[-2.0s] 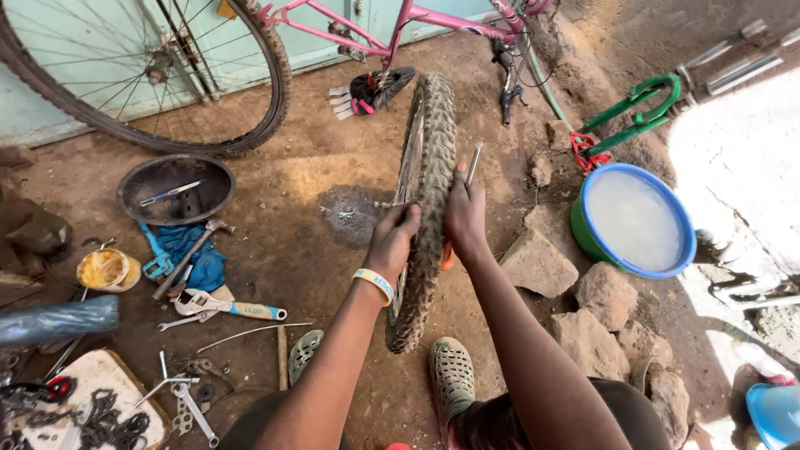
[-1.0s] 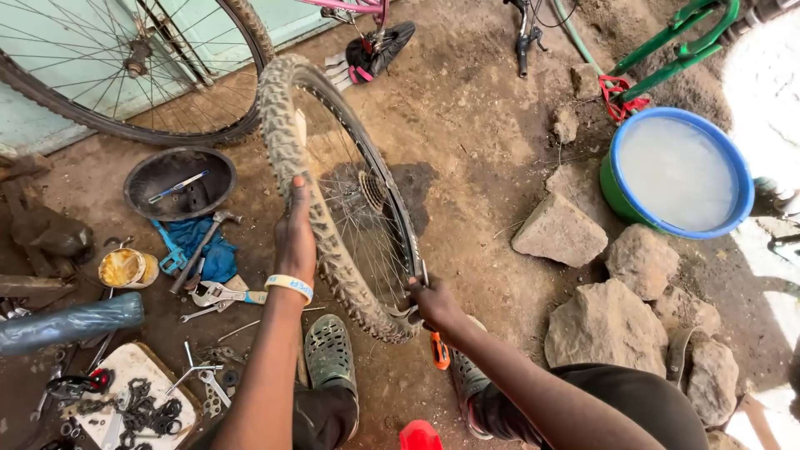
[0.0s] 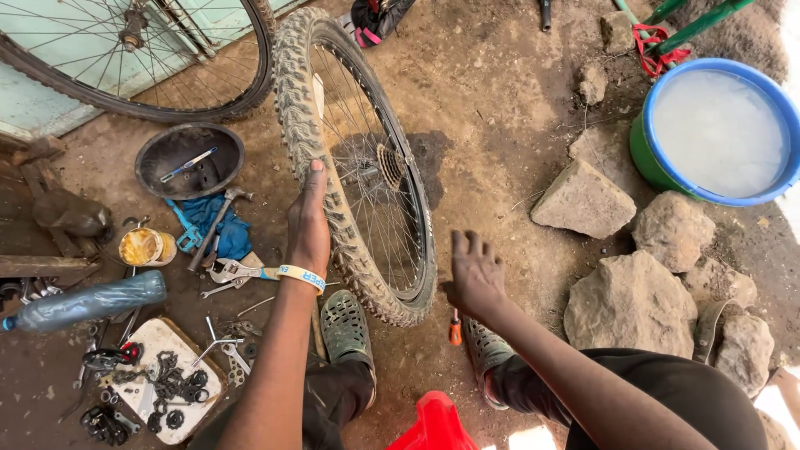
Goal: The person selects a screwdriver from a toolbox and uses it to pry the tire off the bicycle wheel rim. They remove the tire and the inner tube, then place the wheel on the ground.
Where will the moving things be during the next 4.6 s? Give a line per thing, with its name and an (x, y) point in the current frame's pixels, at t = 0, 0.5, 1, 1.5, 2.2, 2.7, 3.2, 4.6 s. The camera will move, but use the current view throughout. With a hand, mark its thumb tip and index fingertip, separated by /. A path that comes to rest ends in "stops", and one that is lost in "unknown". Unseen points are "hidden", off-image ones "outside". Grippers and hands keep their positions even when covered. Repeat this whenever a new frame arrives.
orange-handled screwdriver: (455, 320) (462, 263) stops
knobby bicycle tire: (355, 169) (355, 146) (362, 155) (340, 168) (348, 159) (363, 138) (387, 136) (371, 139)
spoked bicycle wheel rim with sprockets: (375, 169) (381, 157) (382, 160) (362, 173) (368, 166) (373, 149) (390, 148) (385, 148)
left hand: (318, 159)/(322, 165) (321, 139)/(328, 144) (339, 189)/(373, 190) (293, 175)/(329, 192) (326, 206)/(319, 170) (386, 230)/(368, 180) (393, 233)/(385, 179) (372, 213)/(388, 193)
right hand: (441, 291)/(449, 241) (410, 295)/(427, 282) (432, 240)/(419, 219) (396, 325)/(405, 295) (405, 318)/(400, 287) (412, 252)/(407, 238) (425, 245)/(416, 234) (389, 301)/(409, 280)

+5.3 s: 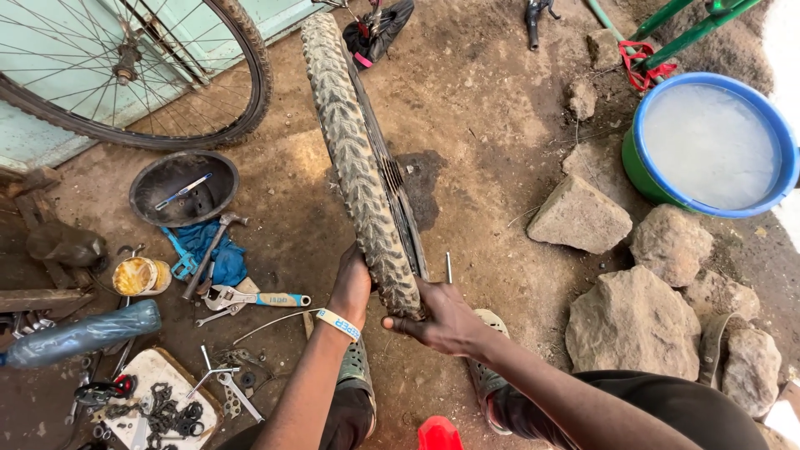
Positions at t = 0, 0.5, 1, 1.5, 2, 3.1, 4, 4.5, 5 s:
knobby bicycle tire: (364, 167) (385, 176) (409, 178) (401, 178) (406, 180) (518, 177) (508, 220) stops
spoked bicycle wheel rim with sprockets: (378, 177) (388, 184) (389, 186) (377, 186) (378, 187) (351, 205) (391, 193) (384, 213) (398, 158)
left hand: (365, 222)/(388, 208) (380, 238)/(387, 219) (417, 246)/(430, 233) (406, 226)/(424, 250) (406, 235)/(410, 262) (365, 219)/(352, 244) (375, 188)/(395, 211) (300, 189)/(309, 198) (160, 204)/(203, 231)
right hand: (387, 325)/(400, 303) (394, 278)/(407, 261) (427, 280)/(447, 275) (412, 280)/(431, 258) (407, 289)/(446, 239) (558, 199)/(584, 199) (395, 255)/(417, 246) (450, 200)/(468, 208) (674, 182)/(661, 213)

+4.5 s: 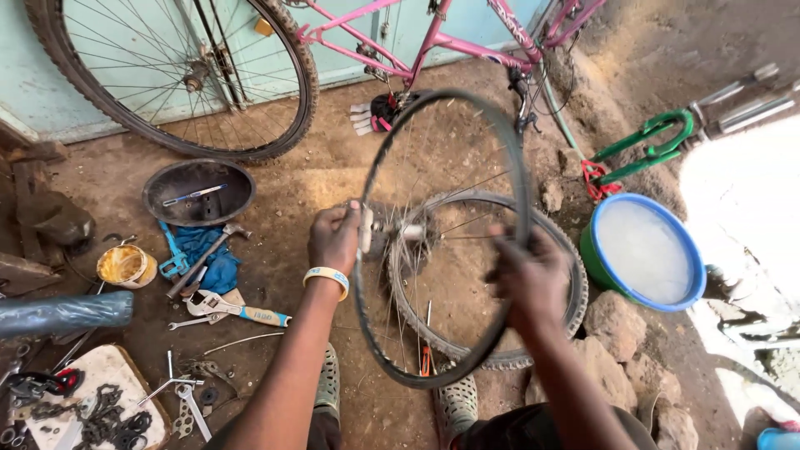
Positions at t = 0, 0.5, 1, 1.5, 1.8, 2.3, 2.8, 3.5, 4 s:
spoked bicycle wheel rim with sprockets: (431, 235) (458, 195) (463, 202) (504, 209) (511, 212) (503, 215) stops
left hand: (360, 205)/(356, 216) (253, 190)/(274, 220) (294, 183)/(297, 209) (317, 178)/(327, 192) (309, 192)/(331, 208) (303, 220)/(325, 230) (299, 225)/(320, 232) (301, 225)/(327, 233) (297, 226)/(327, 236)
right hand: (496, 229)/(505, 238) (641, 247)/(631, 270) (586, 255)/(583, 277) (622, 266)/(618, 279) (637, 264)/(631, 270) (642, 260)/(640, 275) (639, 259)/(633, 271) stops

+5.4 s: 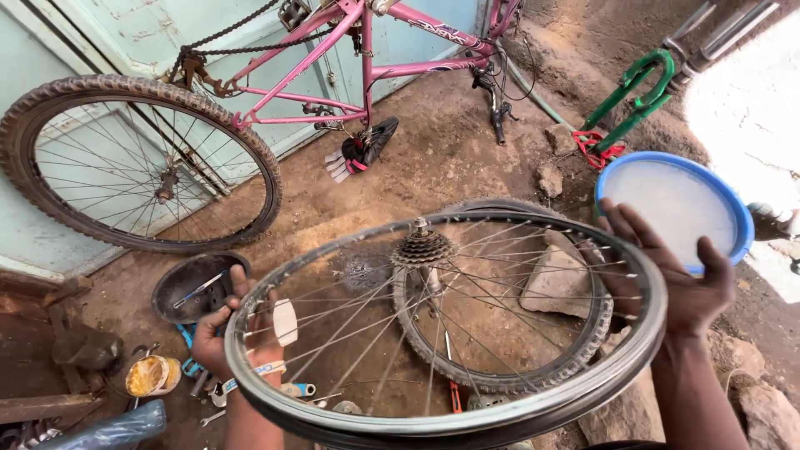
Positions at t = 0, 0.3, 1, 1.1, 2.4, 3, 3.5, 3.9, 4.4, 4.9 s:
spoked bicycle wheel rim with sprockets: (434, 294) (431, 296) (434, 260) (442, 228) (480, 249) (448, 258) (438, 265) (431, 312) (443, 308) (441, 309)
left hand: (225, 313)/(230, 306) (235, 303)/(232, 308) (287, 284)/(283, 281) (264, 270)/(265, 267) (310, 291)/(302, 283) (241, 277)/(272, 282) (227, 296)/(265, 286) (282, 259)/(297, 264) (391, 282)/(368, 291) (398, 297)/(406, 295)
right hand: (699, 241)/(614, 211) (607, 253)/(606, 221) (596, 237)/(604, 246) (636, 215)/(616, 227) (680, 218)/(651, 266) (632, 225)/(615, 251) (626, 222)/(609, 258) (506, 273)/(530, 264) (478, 279)/(507, 267) (475, 290)/(504, 274)

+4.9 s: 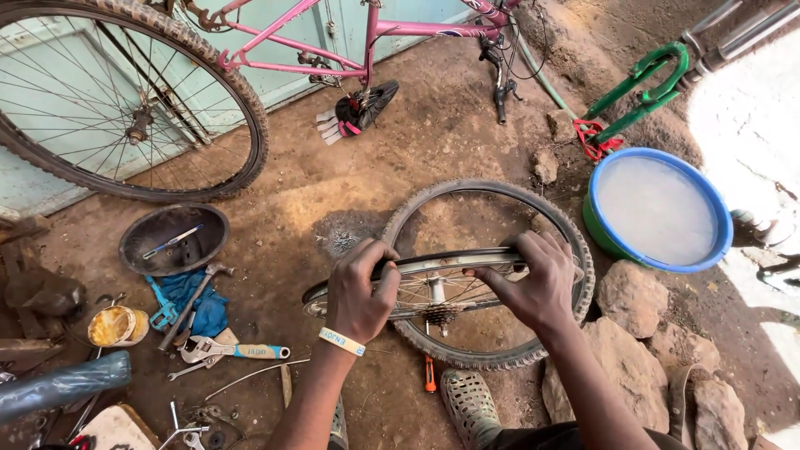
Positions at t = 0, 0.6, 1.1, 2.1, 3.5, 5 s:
spoked bicycle wheel rim with sprockets: (434, 285) (438, 289) (430, 275) (427, 274) (379, 258) (388, 230)
left hand: (391, 268)/(399, 267) (431, 285)/(429, 272) (385, 264)/(381, 252) (370, 266)/(355, 248) (356, 248)/(353, 236) (342, 228)/(318, 222)
right hand: (471, 269)/(502, 255) (480, 275)/(496, 256) (481, 259)/(532, 204) (490, 249)/(516, 211) (648, 373)/(578, 283) (591, 207)/(546, 246)

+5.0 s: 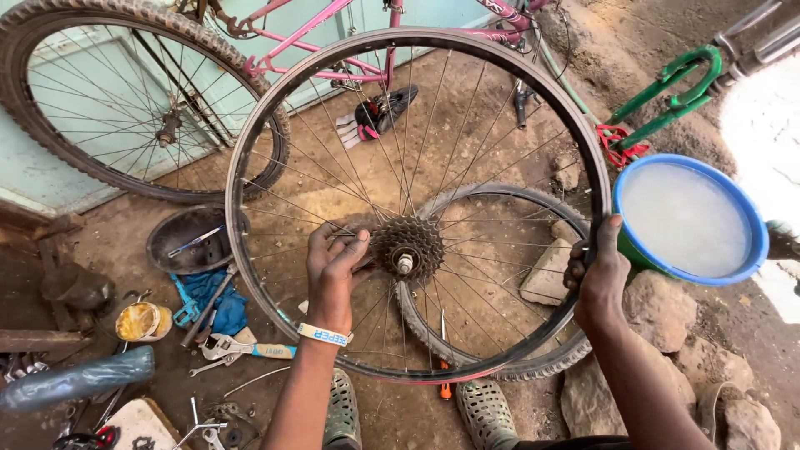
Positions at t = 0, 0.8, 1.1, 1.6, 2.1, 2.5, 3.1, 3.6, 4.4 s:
spoked bicycle wheel rim with sprockets: (410, 234) (398, 257) (391, 259) (397, 261) (403, 265) (403, 272) (405, 270) (406, 266) (408, 262)
left hand: (365, 231)/(341, 224) (353, 246)/(332, 250) (348, 246)/(328, 252) (358, 251)/(334, 257) (365, 253)/(344, 258) (363, 259)/(346, 265) (366, 285)/(348, 267) (368, 260)/(349, 258) (371, 281)/(348, 249)
right hand: (620, 215)/(572, 254) (590, 220)/(555, 254) (588, 225)/(551, 259) (593, 224)/(564, 256) (590, 227)/(556, 256) (580, 229)/(552, 256) (587, 228)/(551, 253) stops

